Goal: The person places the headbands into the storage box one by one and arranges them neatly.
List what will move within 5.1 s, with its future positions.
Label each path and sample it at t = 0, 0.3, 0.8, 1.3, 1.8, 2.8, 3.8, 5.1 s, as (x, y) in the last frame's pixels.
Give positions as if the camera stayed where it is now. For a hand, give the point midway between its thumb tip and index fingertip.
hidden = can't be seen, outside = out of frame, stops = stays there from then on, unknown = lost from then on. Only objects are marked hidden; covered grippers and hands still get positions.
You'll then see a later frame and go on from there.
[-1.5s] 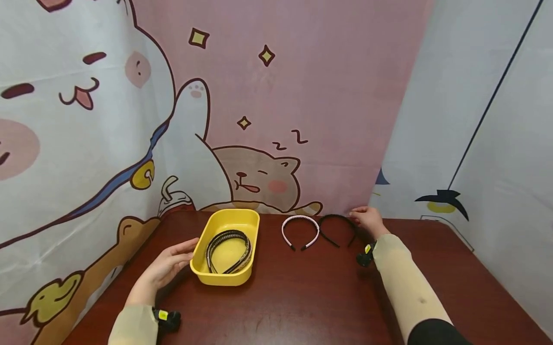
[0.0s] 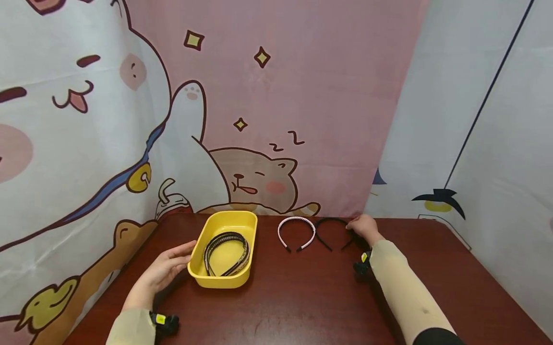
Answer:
black headband: (334, 233) (336, 237) (334, 240) (334, 241) (333, 242) (336, 235) (328, 233) (313, 230)
right hand: (356, 231) (356, 233) (357, 235) (357, 236) (357, 236) (359, 227) (350, 225) (335, 221)

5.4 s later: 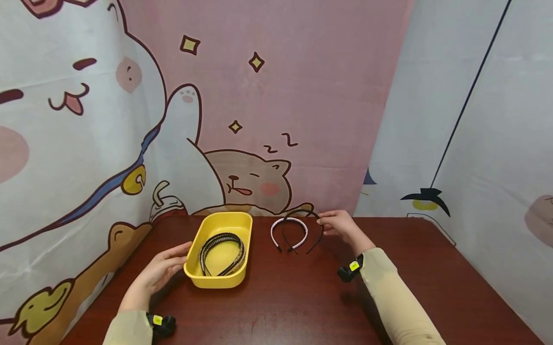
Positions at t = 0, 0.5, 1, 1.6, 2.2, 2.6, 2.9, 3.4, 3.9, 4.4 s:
black headband: (303, 230) (299, 229) (292, 225) (286, 224) (274, 225) (263, 227) (254, 228) (244, 230) (237, 232) (227, 234)
right hand: (324, 220) (319, 219) (314, 216) (306, 214) (295, 216) (285, 217) (276, 219) (266, 219) (259, 220) (249, 223)

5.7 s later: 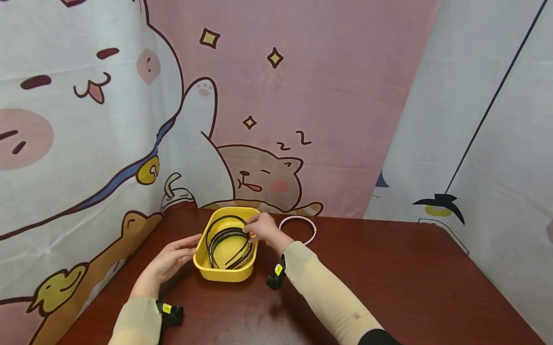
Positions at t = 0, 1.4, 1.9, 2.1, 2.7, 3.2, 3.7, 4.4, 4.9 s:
right hand: (249, 228) (249, 229) (253, 228) (256, 226) (272, 215) (292, 215) (305, 215) (319, 221) (321, 226)

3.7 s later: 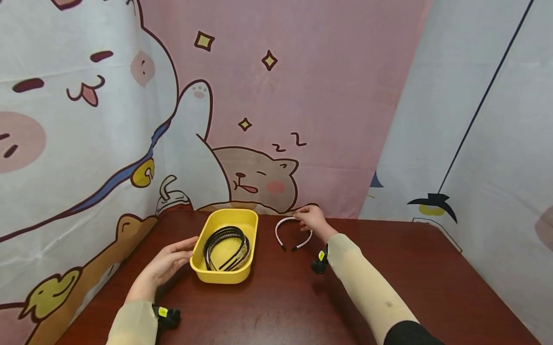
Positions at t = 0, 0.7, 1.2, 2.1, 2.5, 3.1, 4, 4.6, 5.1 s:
right hand: (301, 215) (315, 222) (317, 227) (314, 231) stops

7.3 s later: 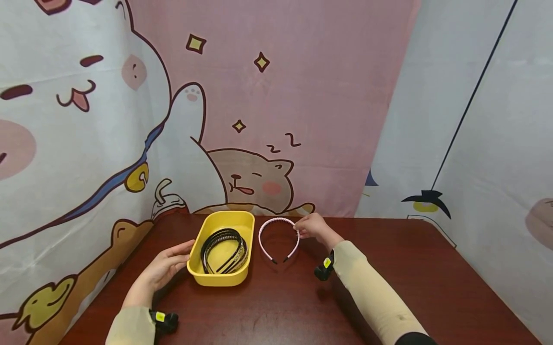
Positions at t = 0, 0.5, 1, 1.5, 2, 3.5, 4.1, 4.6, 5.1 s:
pale pink headband: (279, 239) (277, 238) (275, 237) (274, 235) (272, 233) (258, 230) (251, 230) (243, 230) (238, 231)
right hand: (300, 229) (298, 227) (296, 227) (296, 225) (293, 223) (281, 221) (274, 219) (266, 219) (261, 220)

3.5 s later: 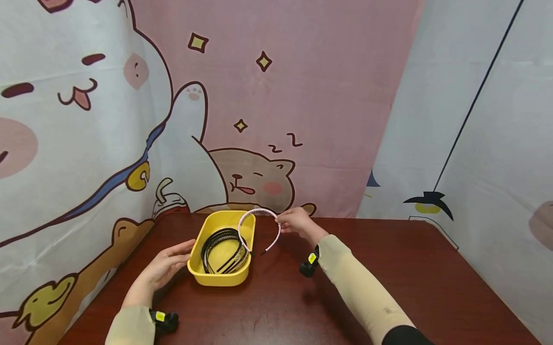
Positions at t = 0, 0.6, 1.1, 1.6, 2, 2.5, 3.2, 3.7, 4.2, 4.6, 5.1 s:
pale pink headband: (259, 230) (252, 230) (244, 230) (239, 231) (234, 233) (228, 236) (221, 242) (222, 245) stops
right hand: (282, 221) (275, 219) (267, 219) (262, 220) (257, 221) (251, 224) (244, 229) (243, 232) (248, 230) (253, 228) unknown

